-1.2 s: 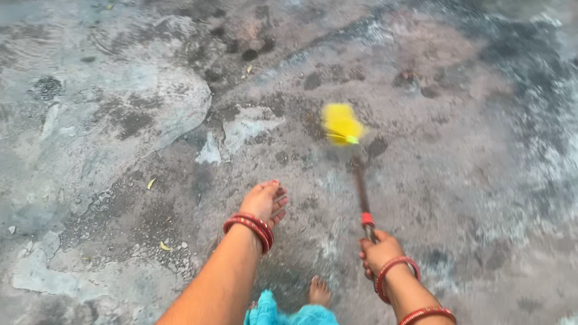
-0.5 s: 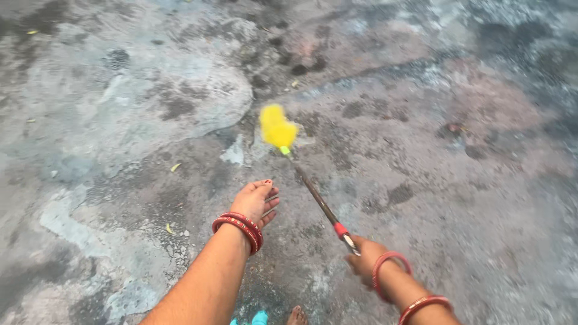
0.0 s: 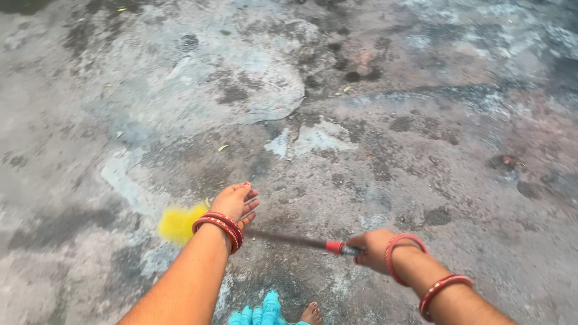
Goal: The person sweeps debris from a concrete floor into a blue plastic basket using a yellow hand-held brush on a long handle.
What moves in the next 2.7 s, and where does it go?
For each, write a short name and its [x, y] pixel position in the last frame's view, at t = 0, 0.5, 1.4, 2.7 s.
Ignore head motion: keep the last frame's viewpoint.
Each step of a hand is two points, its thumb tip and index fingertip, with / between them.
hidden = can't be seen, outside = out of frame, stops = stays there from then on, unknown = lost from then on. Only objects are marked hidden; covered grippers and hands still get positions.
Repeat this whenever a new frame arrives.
yellow long-handled brush: [268, 236] [281, 226] [272, 219] [194, 174]
left hand: [248, 184]/[250, 185] [212, 217]/[216, 216] [182, 225]/[188, 224] [136, 176]/[142, 177]
right hand: [358, 261]/[348, 248] [345, 269]/[346, 265] [326, 260]/[330, 258] [245, 218]/[248, 208]

